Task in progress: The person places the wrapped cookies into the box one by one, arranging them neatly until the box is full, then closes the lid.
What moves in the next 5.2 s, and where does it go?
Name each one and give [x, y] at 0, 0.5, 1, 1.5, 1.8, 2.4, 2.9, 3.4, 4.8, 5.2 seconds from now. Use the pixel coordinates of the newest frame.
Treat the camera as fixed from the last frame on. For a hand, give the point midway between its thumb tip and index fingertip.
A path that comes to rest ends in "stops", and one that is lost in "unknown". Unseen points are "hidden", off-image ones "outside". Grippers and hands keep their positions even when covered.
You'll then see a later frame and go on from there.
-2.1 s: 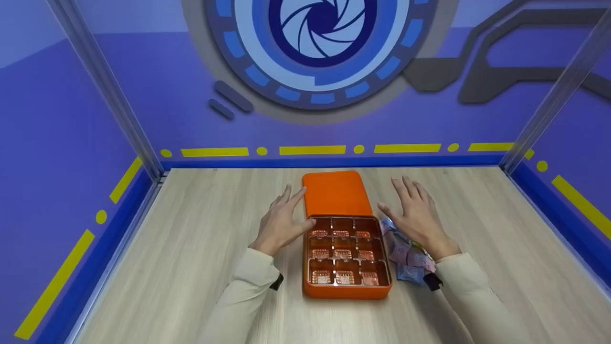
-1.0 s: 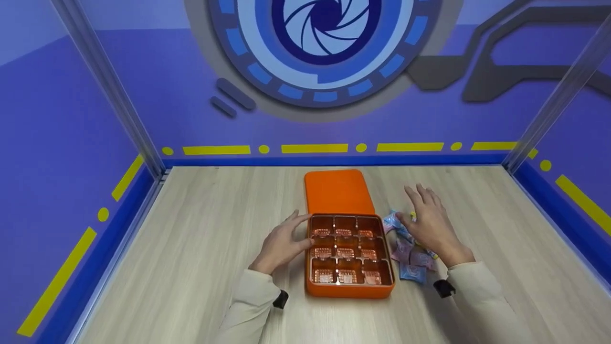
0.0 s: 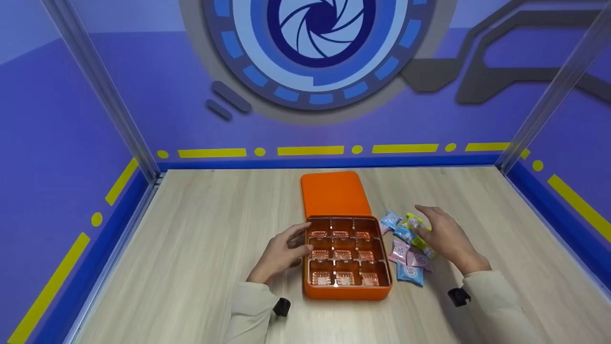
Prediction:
yellow wrapped cookie: [424, 247] [424, 247] [419, 243] [422, 243] [423, 242] [422, 232] [413, 225] [403, 222] [374, 221] [369, 223]
right hand: [417, 221] [420, 240] [420, 248] [421, 248] [421, 246] [420, 236] [412, 228] [403, 225] [376, 223] [373, 227]

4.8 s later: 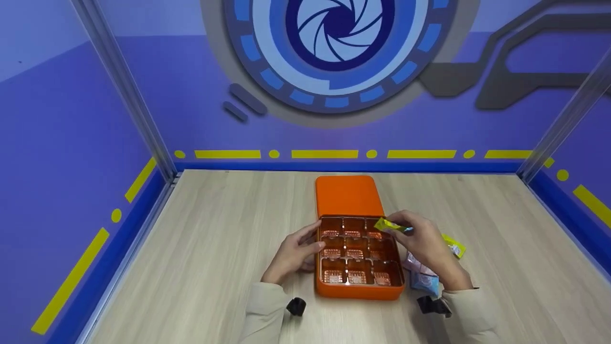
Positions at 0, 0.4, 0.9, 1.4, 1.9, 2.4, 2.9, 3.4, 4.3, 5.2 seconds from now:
yellow wrapped cookie: [389, 226] [383, 229] [374, 236] [362, 243] [348, 253] [338, 259] [335, 264] [334, 268] [332, 271] [332, 275]
right hand: [390, 229] [387, 233] [377, 240] [365, 248] [351, 257] [343, 262] [338, 268] [336, 271] [338, 274] [335, 277]

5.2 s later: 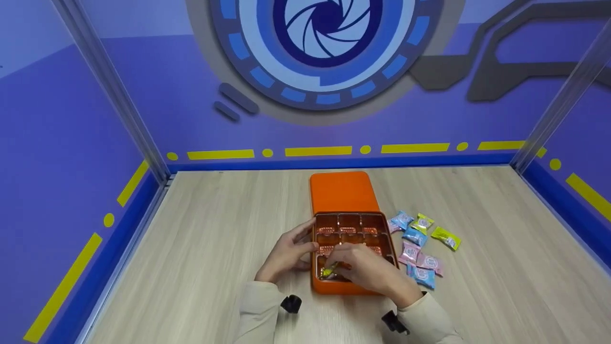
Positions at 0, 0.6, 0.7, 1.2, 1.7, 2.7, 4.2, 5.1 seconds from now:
right hand: [331, 273] [330, 275] [331, 275] [333, 272] [343, 259] [364, 240] [409, 220] [437, 220]

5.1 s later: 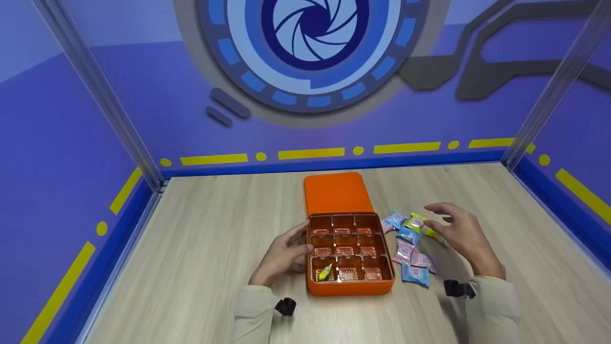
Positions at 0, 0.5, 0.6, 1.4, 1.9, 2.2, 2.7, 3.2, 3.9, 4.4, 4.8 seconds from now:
yellow wrapped cookie: [434, 234] [434, 234] [434, 234] [437, 234] [437, 234] [440, 231] [437, 228] [438, 222] [432, 218] [421, 216] [412, 216]
right hand: [429, 219] [438, 222] [440, 224] [440, 241] [442, 242] [442, 237] [440, 235] [442, 228] [437, 225] [427, 220] [416, 221]

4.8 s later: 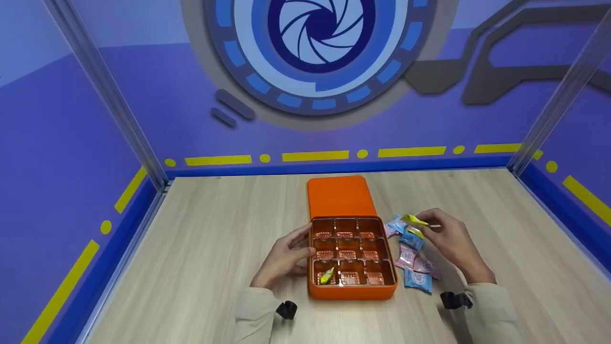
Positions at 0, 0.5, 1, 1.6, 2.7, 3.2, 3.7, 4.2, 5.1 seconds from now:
yellow wrapped cookie: [415, 221] [401, 227] [387, 237] [378, 247] [369, 254] [362, 260] [359, 264] [356, 268] [353, 272]
right hand: [420, 226] [405, 233] [393, 242] [383, 251] [373, 258] [367, 263] [363, 267] [360, 271] [358, 277]

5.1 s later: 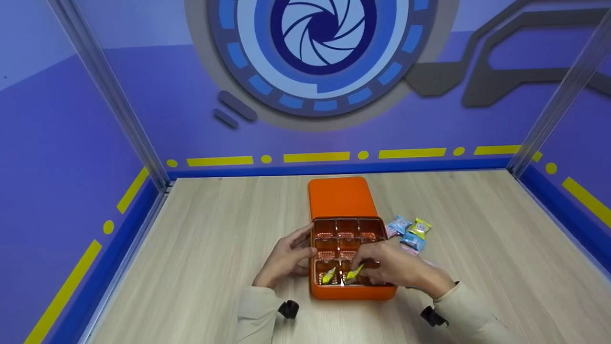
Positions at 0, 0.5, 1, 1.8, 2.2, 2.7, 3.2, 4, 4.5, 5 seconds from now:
right hand: [359, 277] [358, 277] [357, 277] [356, 277] [357, 274] [363, 263] [376, 251] [392, 239] [401, 234] [410, 229]

